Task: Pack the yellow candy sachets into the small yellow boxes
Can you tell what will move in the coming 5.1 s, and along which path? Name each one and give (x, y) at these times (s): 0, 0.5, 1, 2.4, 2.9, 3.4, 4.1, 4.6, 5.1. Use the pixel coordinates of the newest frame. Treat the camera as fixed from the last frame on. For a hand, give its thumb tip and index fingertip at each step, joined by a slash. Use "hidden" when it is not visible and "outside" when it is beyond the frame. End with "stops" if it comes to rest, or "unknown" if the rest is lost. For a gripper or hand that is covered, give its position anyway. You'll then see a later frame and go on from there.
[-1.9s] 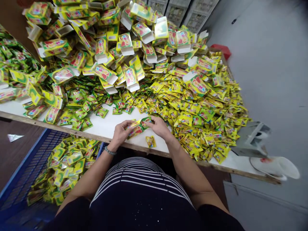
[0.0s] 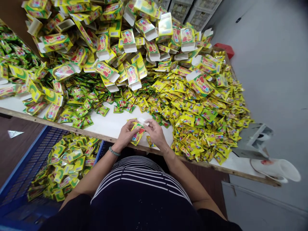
green candy sachet: hidden hidden hidden (148, 121) (146, 120) (144, 120) (150, 122) (157, 122) (150, 120)
left hand: (141, 128)/(138, 123) (141, 129)/(135, 123) (141, 127)/(136, 123) (137, 116)/(134, 115) (136, 116)/(131, 116) (140, 118)/(135, 118) (144, 120)/(139, 117) (147, 121)/(140, 118) (147, 121)/(142, 120)
right hand: (143, 125)/(140, 123) (141, 125)/(140, 125) (140, 134)/(138, 125) (151, 119)/(150, 117) (138, 126)/(135, 121) (140, 120)/(141, 118) (148, 121)/(150, 121) (154, 120)/(156, 123) (147, 121)/(148, 121)

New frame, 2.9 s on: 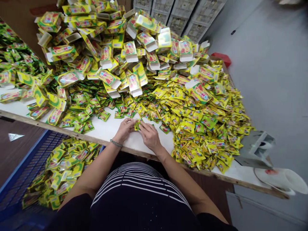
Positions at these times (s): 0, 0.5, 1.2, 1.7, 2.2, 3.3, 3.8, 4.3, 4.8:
small yellow box: (134, 84) (134, 84) (134, 84) (134, 84) (134, 84) (141, 126) (145, 130) (146, 132) (143, 131)
yellow candy sachet: (136, 126) (137, 127) (143, 124) (144, 123) (142, 125) hidden hidden hidden hidden
green candy sachet: (147, 126) (145, 125) (150, 127) (158, 128) (151, 126) (160, 119) (157, 124) hidden hidden
left hand: (137, 121)/(132, 122) (141, 124)/(136, 124) (144, 126)/(139, 123) (148, 127)/(140, 124) (148, 127)/(143, 125) (141, 123)/(137, 122) (151, 133)/(148, 128) (150, 130)/(146, 127) (141, 125)/(138, 119)
right hand: (139, 131)/(135, 126) (141, 125)/(142, 124) (149, 127)/(150, 126) (155, 126)/(156, 128) (148, 127)/(149, 126) (158, 118)/(159, 117) (153, 124)/(155, 120) (152, 125)/(152, 124) (147, 127)/(149, 122)

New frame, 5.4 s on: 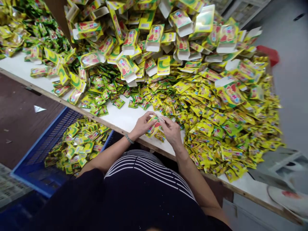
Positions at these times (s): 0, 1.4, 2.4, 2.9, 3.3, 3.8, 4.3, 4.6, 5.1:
small yellow box: (126, 69) (126, 69) (126, 69) (126, 69) (128, 68) (149, 115) (159, 121) (157, 128) (158, 125)
small yellow box: hidden hidden hidden hidden hidden (140, 97) (149, 102) stops
green candy sachet: hidden (167, 125) (165, 122) (165, 123) (164, 126) (170, 128) (173, 120) (167, 122) hidden
right hand: (159, 121)/(158, 118) (168, 126)/(165, 124) (165, 121)/(167, 119) (161, 122)/(161, 121) (161, 124)/(161, 124) (168, 126)/(168, 128) (174, 118)/(172, 118) (163, 123)/(164, 120) (166, 121)/(160, 124)

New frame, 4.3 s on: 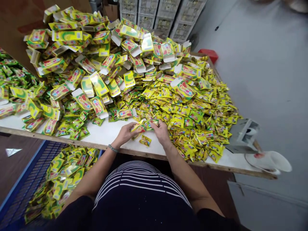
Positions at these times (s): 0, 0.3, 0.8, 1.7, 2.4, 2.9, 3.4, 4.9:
small yellow box: (138, 128) (138, 135) (139, 133) (135, 136) (135, 138) (135, 139) (133, 142) hidden
small yellow box: (126, 114) (126, 114) (126, 114) (126, 114) (126, 114) (126, 114) (126, 114) (133, 123)
left hand: (141, 131)/(139, 126) (142, 136)/(141, 132) (143, 133)/(141, 129) (139, 131)/(135, 126) (138, 132)/(138, 127) (135, 128)/(135, 127) (136, 132)/(133, 129) (134, 128)/(126, 122)
right hand: (151, 122)/(151, 122) (144, 129)/(144, 126) (144, 126)/(142, 130) (140, 129)/(140, 123) (140, 130)/(138, 130) (139, 134)/(137, 127) (136, 140)/(134, 131) (148, 125)/(151, 123)

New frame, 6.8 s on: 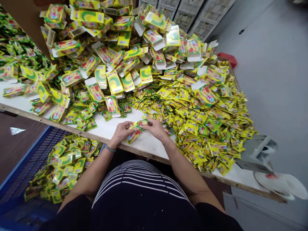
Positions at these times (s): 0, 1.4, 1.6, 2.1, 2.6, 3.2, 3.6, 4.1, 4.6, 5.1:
small yellow box: (135, 132) (138, 136) (138, 138) (138, 140) (138, 141) hidden hidden hidden hidden hidden
yellow candy sachet: hidden hidden hidden hidden hidden hidden (141, 118) (143, 123) (137, 126) (141, 130)
left hand: (139, 130)/(135, 125) (140, 127)/(139, 125) (143, 130)/(140, 126) (142, 132)/(140, 127) (143, 131)/(142, 128) (101, 139)/(99, 134) (143, 122)/(139, 120) (146, 125)/(141, 122) (141, 125)/(138, 124) (147, 134)/(145, 129)

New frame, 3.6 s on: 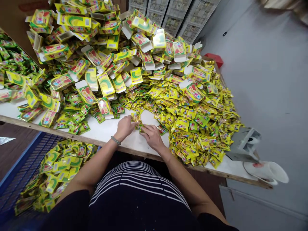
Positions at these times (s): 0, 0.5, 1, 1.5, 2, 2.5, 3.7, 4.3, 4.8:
small yellow box: (86, 93) (86, 93) (86, 93) (86, 93) (86, 93) (86, 93) (138, 133) (135, 139) (133, 139)
yellow candy sachet: (135, 118) (137, 123) (131, 127) (135, 130) (135, 130) (138, 131) (147, 128) (142, 129) hidden
green candy sachet: hidden hidden (142, 132) (142, 128) (140, 130) (144, 130) (150, 126) (145, 129) (138, 130)
left hand: (137, 123)/(133, 120) (140, 125)/(135, 123) (134, 125)/(132, 124) (140, 134)/(138, 129) (139, 132)/(136, 131) (126, 126)/(125, 115) (144, 134)/(141, 130) (142, 140)/(139, 136) (139, 138)/(137, 134)
right hand: (141, 133)/(140, 127) (141, 133)/(145, 129) (140, 129)/(142, 130) (140, 128)/(142, 128) (141, 129)/(137, 128) (138, 131)/(140, 129) (145, 127)/(148, 125) (138, 129)/(139, 127) (137, 129)/(136, 128)

